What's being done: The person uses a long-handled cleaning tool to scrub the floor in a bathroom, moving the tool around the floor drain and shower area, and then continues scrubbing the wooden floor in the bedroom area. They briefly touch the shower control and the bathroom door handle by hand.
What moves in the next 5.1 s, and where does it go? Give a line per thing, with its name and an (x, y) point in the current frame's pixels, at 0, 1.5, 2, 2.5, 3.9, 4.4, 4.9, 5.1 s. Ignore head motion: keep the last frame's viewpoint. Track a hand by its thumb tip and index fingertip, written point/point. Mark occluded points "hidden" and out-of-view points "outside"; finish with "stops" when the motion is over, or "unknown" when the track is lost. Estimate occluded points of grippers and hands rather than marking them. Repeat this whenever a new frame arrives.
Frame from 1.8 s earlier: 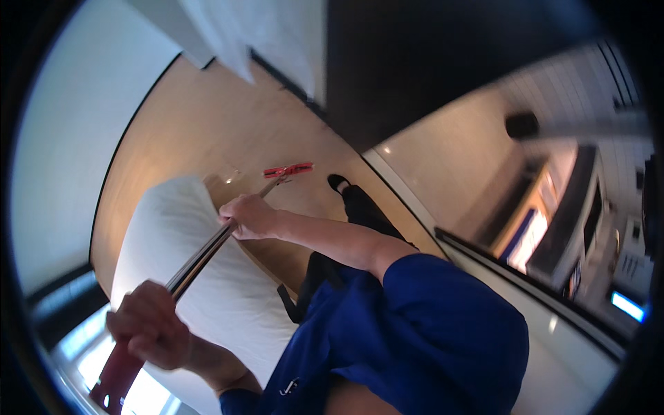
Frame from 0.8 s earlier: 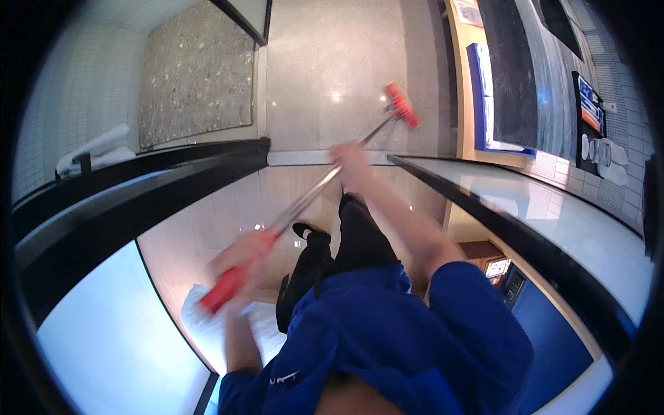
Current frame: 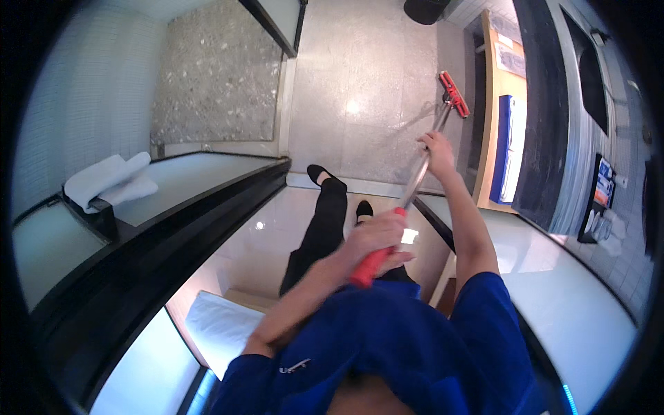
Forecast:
red sponge mop with metal pole: (428, 154) outside outside (280, 66) (333, 93) (394, 121) (200, 118) (174, 103)
right hand: (418, 152)/(415, 141) (336, 11)/(336, 3) (390, 4)/outside (283, 123)/(282, 115) (346, 122)/(339, 112) (396, 146)/(394, 135) (244, 151)/(245, 141) (220, 131)/(212, 122)

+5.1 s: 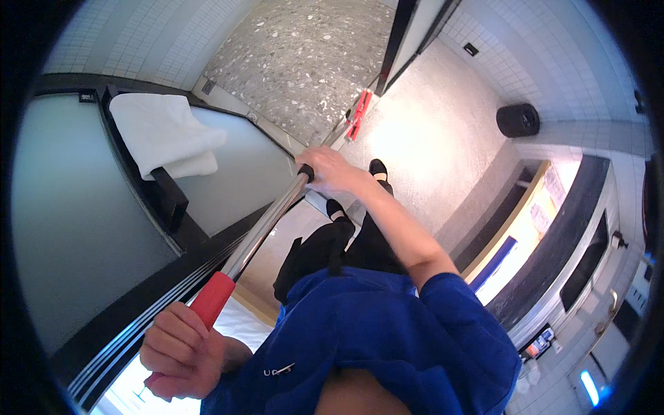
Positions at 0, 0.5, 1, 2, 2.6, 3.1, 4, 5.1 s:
red sponge mop with metal pole: (307, 173) (312, 145) (289, 193) (266, 31) (220, 48) outside outside outside
left hand: (165, 385)/(187, 371) (267, 297)/(258, 306) (273, 354)/(253, 352) (137, 52)/(150, 64) (98, 41)/(92, 69) outside outside outside
right hand: (305, 181)/(302, 168) (316, 158)/(318, 153) (295, 196)/(303, 196) (291, 71)/(295, 65) (247, 96)/(244, 91) (299, 6)/(298, 5) outside outside

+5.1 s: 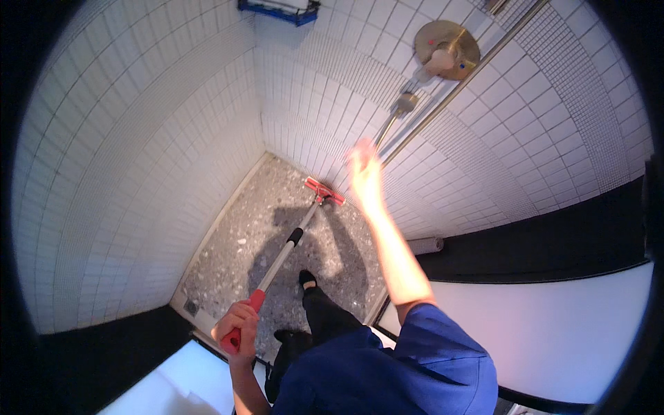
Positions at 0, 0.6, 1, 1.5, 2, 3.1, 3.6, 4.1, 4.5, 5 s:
red sponge mop with metal pole: (296, 237) (300, 201) (283, 209) (227, 304) (206, 266) (149, 356) (178, 322) (180, 329) (193, 328) (245, 402)
left hand: (251, 318)/(248, 328) (239, 277)/(232, 294) (243, 286)/(237, 299) (174, 409)/(172, 414) (194, 349)/(186, 359) outside (165, 383)/(152, 380) (226, 414)/outside (269, 395)/(274, 406) outside
right hand: (356, 163)/(365, 148) (429, 66)/(441, 73) (319, 202)/(318, 175) (238, 322)/(236, 319) (229, 264)/(230, 261) (184, 370)/(182, 365) (178, 330)/(175, 327) (182, 342)/(182, 334) (196, 340)/(194, 333) (258, 366)/(254, 362)

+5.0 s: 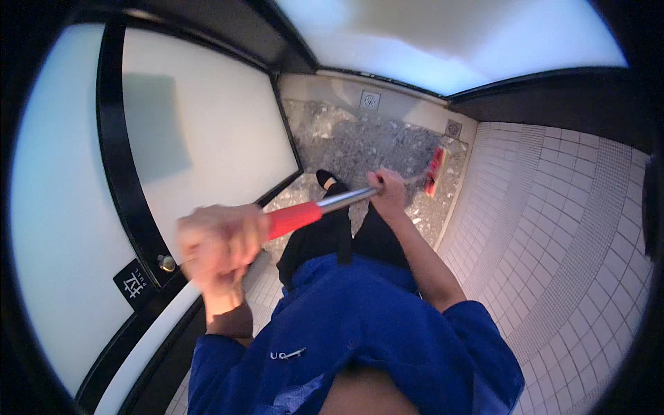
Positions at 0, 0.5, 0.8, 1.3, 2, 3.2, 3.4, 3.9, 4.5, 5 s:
red sponge mop with metal pole: (378, 190) (194, 184) (208, 140) (220, 139) (224, 148) (207, 186) (203, 195) (250, 151) (331, 163) (451, 155)
left hand: (210, 246)/(219, 274) (89, 334)/(98, 325) (130, 270)/(145, 275) (137, 266)/(146, 284) (163, 287)/(169, 292) (164, 333)/(173, 330) (175, 367)/(185, 361) (200, 267)/(206, 277) (309, 325)/(290, 317) (508, 308)/(479, 304)
right hand: (368, 178)/(374, 182) (232, 185)/(233, 180) (232, 153)/(231, 149) (256, 160)/(253, 155) (266, 158)/(266, 153) (257, 179)/(254, 176) (252, 191)/(247, 190) (281, 157)/(283, 153) (343, 166)/(343, 160) (414, 165)/(418, 159)

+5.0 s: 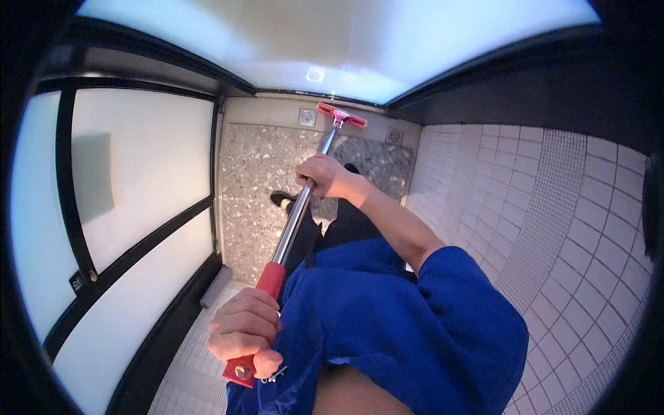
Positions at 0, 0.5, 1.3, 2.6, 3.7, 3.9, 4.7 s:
red sponge mop with metal pole: (311, 183) (366, 181) (294, 177) (354, 190) (299, 236) (301, 267) (303, 274)
left hand: (297, 365)/(274, 349) (384, 334)/(359, 336) (253, 336)/(248, 340) (381, 377)/(340, 371) (265, 332)/(260, 337) (256, 328)/(254, 332) (256, 315)/(255, 320)
right hand: (310, 188)/(312, 182) (344, 183)/(348, 178) (287, 182)/(286, 178) (336, 196)/(340, 190) (301, 233)/(299, 224) (313, 171)/(313, 168) (321, 130)/(320, 126)

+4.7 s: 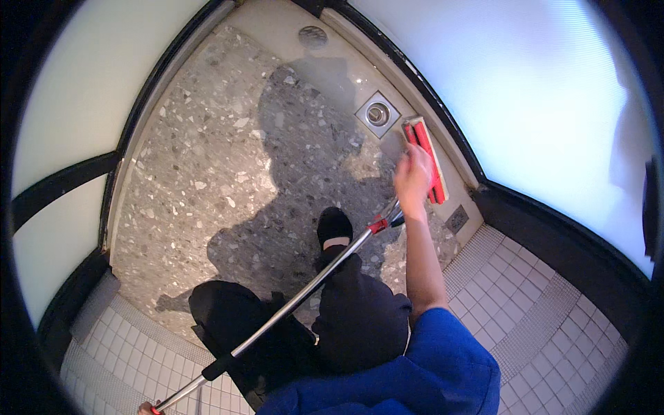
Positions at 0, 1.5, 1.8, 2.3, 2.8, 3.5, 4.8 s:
red sponge mop with metal pole: (233, 355) (243, 358) (243, 358) (246, 351) (251, 340) (223, 315) (248, 340)
left hand: (155, 405)/(154, 411) (205, 396)/(200, 397) (205, 393)/(200, 395) (200, 390)/(197, 392) (196, 388)/(189, 388) (144, 381)/(142, 389) (181, 408)/outside
right hand: (405, 158)/(407, 148) (366, 168)/(388, 181) (357, 178)/(380, 191) (342, 194)/(363, 206) (324, 220)/(343, 232) (418, 155)/(415, 162) (362, 210)/(342, 220)

